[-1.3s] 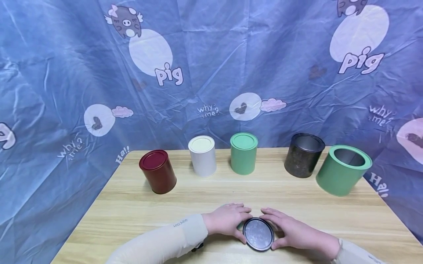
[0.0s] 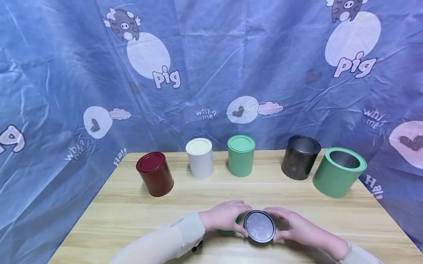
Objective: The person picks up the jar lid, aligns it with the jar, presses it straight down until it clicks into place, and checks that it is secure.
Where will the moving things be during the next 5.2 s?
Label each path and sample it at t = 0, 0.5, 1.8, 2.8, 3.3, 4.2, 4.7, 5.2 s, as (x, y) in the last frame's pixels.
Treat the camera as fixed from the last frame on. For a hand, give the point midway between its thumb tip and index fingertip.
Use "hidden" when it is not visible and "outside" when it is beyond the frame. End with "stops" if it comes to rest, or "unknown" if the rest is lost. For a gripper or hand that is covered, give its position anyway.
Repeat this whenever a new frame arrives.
black round jar lid: (260, 227) (262, 215) (293, 178) (302, 148) (304, 141) stops
left hand: (256, 226) (259, 215) (289, 178) (299, 146) (301, 140) (304, 139) (303, 139) (302, 142)
right hand: (274, 227) (278, 216) (309, 181) (319, 148) (320, 141) (323, 140) (322, 142) (320, 143)

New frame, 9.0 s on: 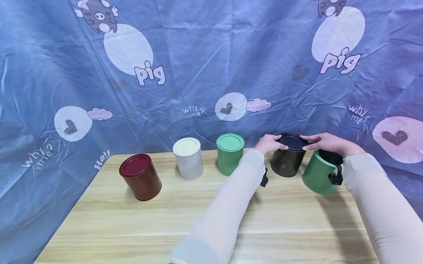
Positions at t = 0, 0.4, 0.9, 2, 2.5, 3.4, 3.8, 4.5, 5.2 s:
left hand: (291, 141) (290, 140) (290, 141) (287, 134) (274, 147) (232, 182) (220, 198) (213, 219) (214, 223)
right hand: (308, 143) (307, 142) (307, 143) (307, 135) (296, 140) (264, 168) (249, 191) (230, 224) (228, 223)

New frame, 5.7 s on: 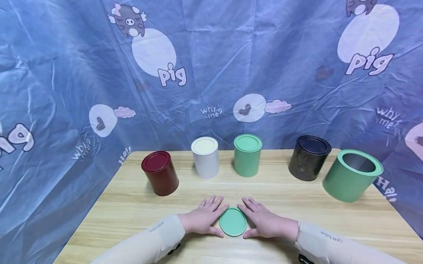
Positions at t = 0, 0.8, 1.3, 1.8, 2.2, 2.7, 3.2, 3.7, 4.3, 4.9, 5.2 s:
green round jar lid: (233, 221) (233, 221) (233, 221) (233, 221) (234, 221) (234, 222) (234, 222) (238, 219) (240, 208) (245, 198) (253, 192)

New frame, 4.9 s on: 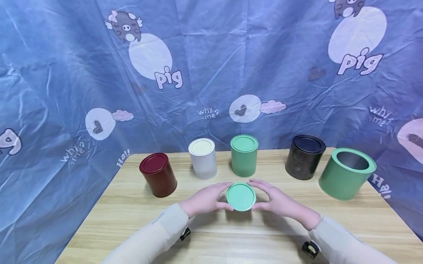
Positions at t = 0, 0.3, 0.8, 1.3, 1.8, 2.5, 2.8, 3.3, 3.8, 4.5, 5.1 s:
green round jar lid: (241, 197) (248, 191) (265, 183) (284, 178) (298, 174) (321, 162) (329, 160) (339, 153) (346, 151) (350, 148) (350, 149)
left hand: (239, 198) (247, 193) (263, 184) (282, 180) (298, 174) (321, 163) (327, 159) (339, 152) (343, 150) (349, 148) (351, 149)
right hand: (255, 197) (263, 192) (282, 183) (301, 177) (318, 174) (344, 163) (352, 161) (361, 155) (366, 154) (372, 151) (370, 152)

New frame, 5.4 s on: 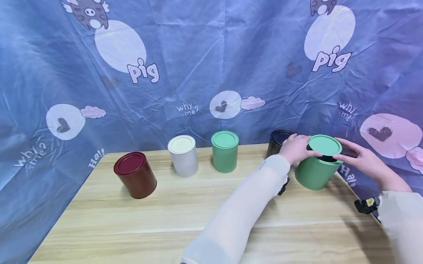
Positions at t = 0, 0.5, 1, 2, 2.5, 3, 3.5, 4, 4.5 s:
green round jar lid: (325, 145) (328, 150) (328, 152) (326, 152) stops
left hand: (327, 146) (329, 152) (329, 154) (327, 152) (328, 152) (327, 153) stops

